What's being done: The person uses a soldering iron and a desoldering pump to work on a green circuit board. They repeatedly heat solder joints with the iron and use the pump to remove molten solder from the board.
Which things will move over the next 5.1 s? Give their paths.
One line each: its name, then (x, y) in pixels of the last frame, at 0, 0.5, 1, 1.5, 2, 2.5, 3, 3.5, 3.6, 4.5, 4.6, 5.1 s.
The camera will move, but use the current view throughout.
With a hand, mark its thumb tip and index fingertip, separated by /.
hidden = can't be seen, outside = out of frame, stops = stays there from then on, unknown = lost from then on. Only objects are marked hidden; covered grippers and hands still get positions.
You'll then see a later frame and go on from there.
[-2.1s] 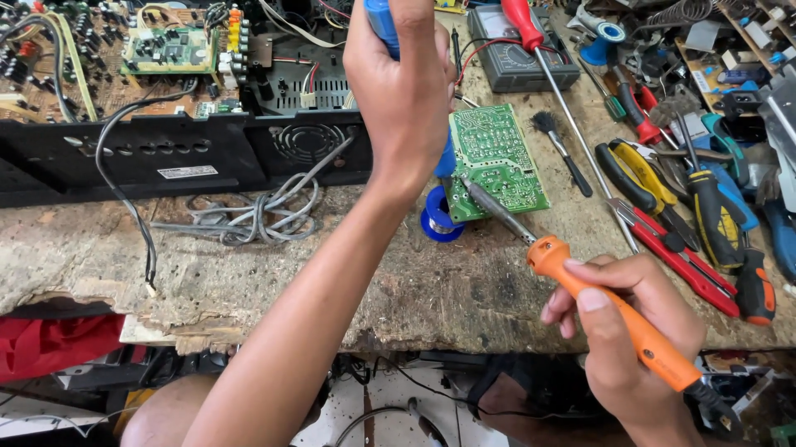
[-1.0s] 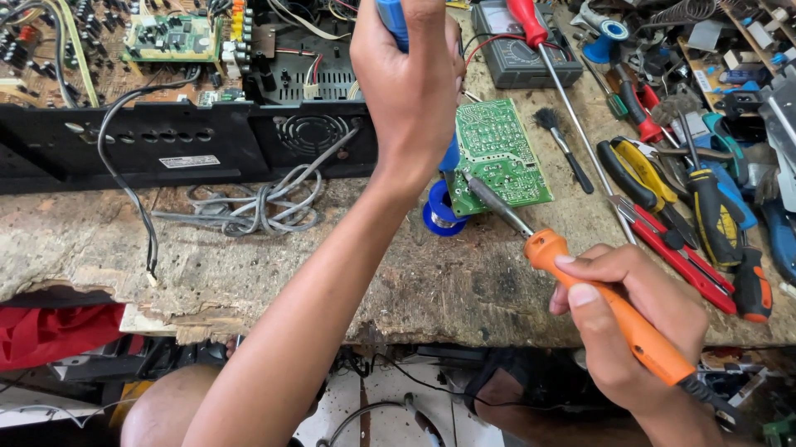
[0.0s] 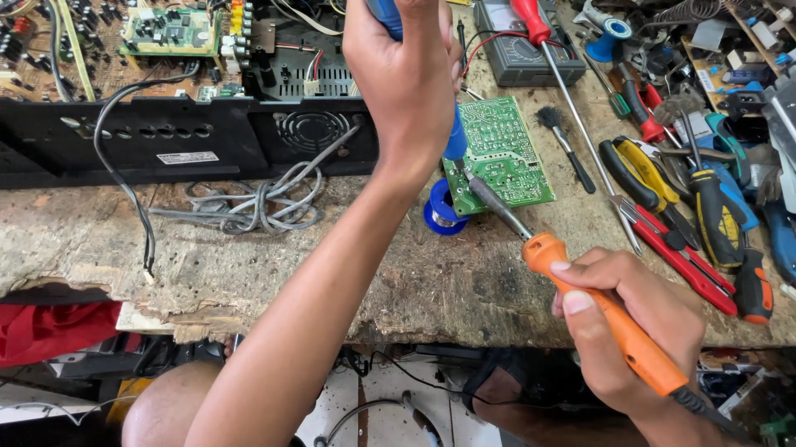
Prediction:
orange soldering iron: (557, 266) (556, 268) (558, 269) (664, 255) (686, 165) (467, 282) (714, 101) (677, 188) (619, 230) (645, 220) (631, 219) (602, 224)
blue and yellow desoldering pump: (387, 15) (393, 16) (390, 14) outside (406, 287) (372, 365) (359, 260) (328, 198) (339, 207) (377, 247) (375, 248) (383, 250)
left hand: outside/(425, 10) outside/(432, 10) outside/(427, 24) outside (386, 285)/(385, 264) (420, 334)/(399, 357) (412, 313)/(339, 258) (394, 228)/(316, 216) (410, 235)/(334, 214) (408, 249)/(375, 222) (405, 251)/(369, 231) (416, 252)/(374, 240)
right hand: (578, 291)/(562, 284) (575, 294)/(560, 286) (577, 293)/(559, 283) (705, 298)/(686, 262) (743, 241)/(711, 203) (527, 349)/(490, 329) (753, 172)/(725, 132) (686, 242)/(689, 192) (633, 269)/(638, 230) (654, 242)/(651, 218) (636, 239)/(641, 225) (615, 246)/(615, 233)

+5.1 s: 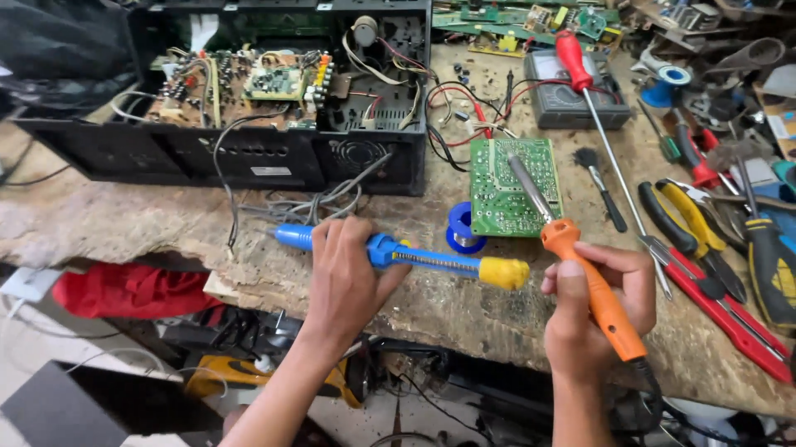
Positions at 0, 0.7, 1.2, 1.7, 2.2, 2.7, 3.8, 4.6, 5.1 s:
orange soldering iron: (566, 246) (560, 279) (563, 288) (536, 284) (537, 276) (523, 280) (516, 293) (521, 298) (520, 297)
blue and yellow desoldering pump: (383, 251) (330, 137) (316, 158) (369, 131) (364, 135) (361, 132) (355, 52) (397, 49) (397, 52)
left hand: (412, 257)/(375, 241) (365, 121)/(360, 138) (337, 137)/(348, 152) (411, 129)/(406, 138) (397, 133)/(393, 138) (390, 133)/(389, 138) (376, 29)/(392, 45) (419, 30)/(425, 62) (414, 35)/(425, 64)
right hand: (573, 264)/(582, 256) (581, 295)/(583, 294) (585, 300)/(583, 303) (554, 298)/(555, 304) (555, 283)/(555, 292) (537, 287)/(538, 299) (521, 307)/(525, 312) (521, 313)/(525, 320) (521, 312)/(526, 320)

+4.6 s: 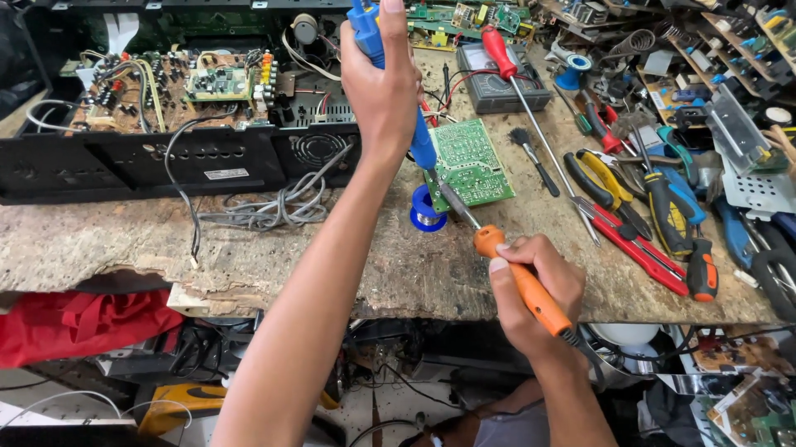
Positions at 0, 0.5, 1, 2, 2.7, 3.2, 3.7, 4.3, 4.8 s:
orange soldering iron: (496, 248) (495, 248) (493, 251) (632, 321) (737, 368) (744, 295) (539, 264) (502, 237) (490, 239)
blue and yellow desoldering pump: (369, 34) (368, 37) (361, 42) (425, 414) (377, 394) (452, 163) (352, 74) (316, 85) (316, 88)
left hand: (392, 15)/(391, 46) (385, 20)/(390, 49) (385, 30)/(390, 49) (407, 387)/(400, 407) (524, 371)/(475, 409) (495, 215)/(454, 208) (365, 56)/(389, 99) (314, 74)/(355, 101) (321, 77)/(360, 104)
right hand: (498, 261)/(502, 266) (497, 260)/(502, 268) (499, 261)/(502, 268) (687, 390)/(656, 372) (720, 401)/(698, 408) (726, 357)/(703, 372) (559, 281)/(556, 274) (514, 252)/(513, 252) (502, 255)/(500, 253)

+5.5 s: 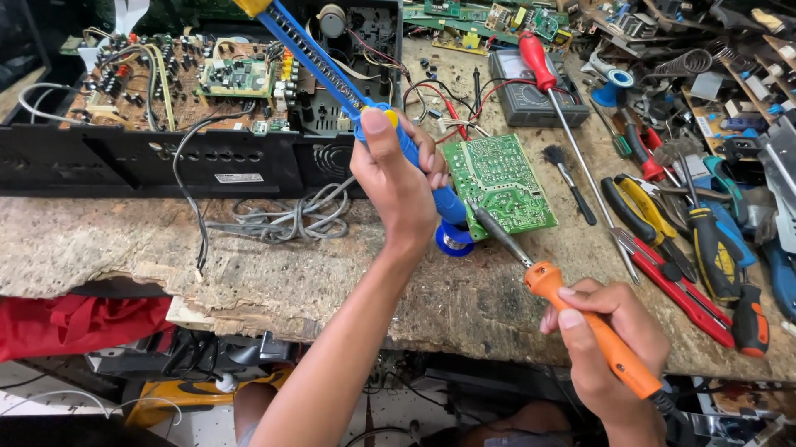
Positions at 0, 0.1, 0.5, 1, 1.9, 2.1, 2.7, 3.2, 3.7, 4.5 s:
blue and yellow desoldering pump: (372, 124) (372, 124) (373, 125) (366, 128) (337, 102) (345, 108) (352, 103) (358, 97) (361, 86) (380, 85)
left hand: (370, 117)/(412, 138) (371, 119)/(413, 139) (374, 120)/(414, 138) (365, 124)/(409, 141) (334, 95)/(388, 115) (349, 96)/(392, 128) (348, 92)/(395, 121) (353, 85)/(400, 113) (374, 71)/(402, 112) (406, 72)/(416, 106)
right hand: (568, 310)/(561, 307) (566, 313)/(561, 308) (580, 303)/(573, 301) (574, 307)/(567, 307) (561, 326)/(556, 314) (566, 323)/(563, 316) (567, 320)/(562, 315) (565, 324)/(559, 317) (562, 326)/(558, 318) (558, 327)/(554, 321)

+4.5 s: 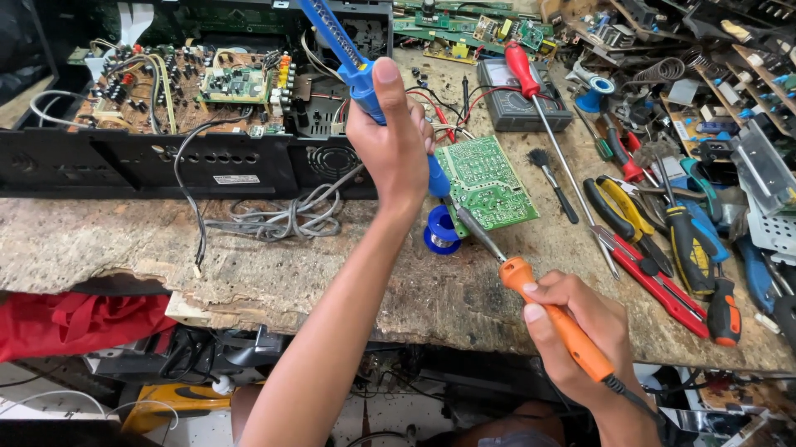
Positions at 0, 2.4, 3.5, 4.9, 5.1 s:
orange soldering iron: (525, 283) (787, 302) (530, 280) (517, 285) (516, 288)
blue and yellow desoldering pump: (366, 87) (520, 385) (370, 128) (364, 136) (365, 138)
left hand: (388, 74)/(400, 107) (510, 387)/(490, 362) (375, 116)/(412, 150) (366, 123)/(402, 154) (368, 122)/(407, 160)
right hand: (533, 310)/(531, 306) outside/(766, 405) (547, 300)/(539, 291) (524, 317)/(521, 306) (524, 319)/(516, 304)

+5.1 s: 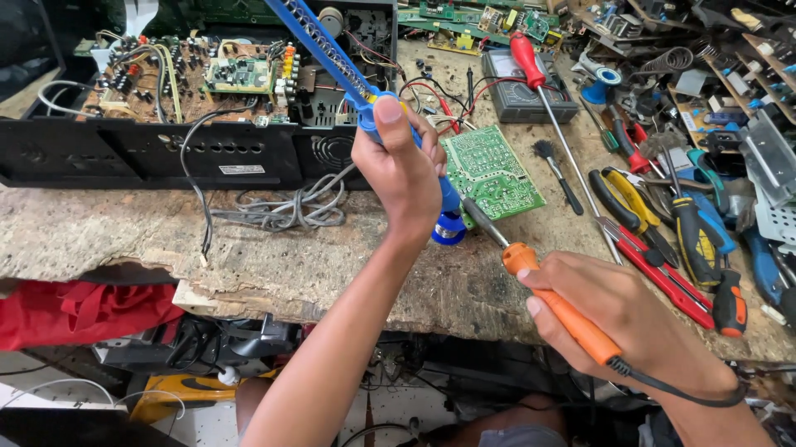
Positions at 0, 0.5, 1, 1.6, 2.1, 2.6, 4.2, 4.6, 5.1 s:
orange soldering iron: (527, 269) (532, 271) (533, 265) (535, 264) (536, 269) outside (767, 348) (627, 276) (603, 253)
blue and yellow desoldering pump: (378, 118) (348, 106) (360, 101) (369, 92) (392, 79) (465, 314) (530, 192) outside (496, 26)
left hand: (383, 101)/(419, 142) (347, 90)/(391, 117) (365, 84)/(402, 118) (380, 77)/(407, 110) (423, 69)/(431, 97) (441, 306)/(439, 294) (587, 268)/(518, 253) outside/(535, 45) (523, 22)/(514, 69)
right hand: (535, 300)/(527, 286) (540, 305)/(530, 288) (542, 298)/(539, 285) (543, 297)/(539, 289) (546, 304)/(541, 288) outside/(772, 330) (793, 409)/(755, 381) (657, 284)/(633, 302) (631, 267)/(625, 266)

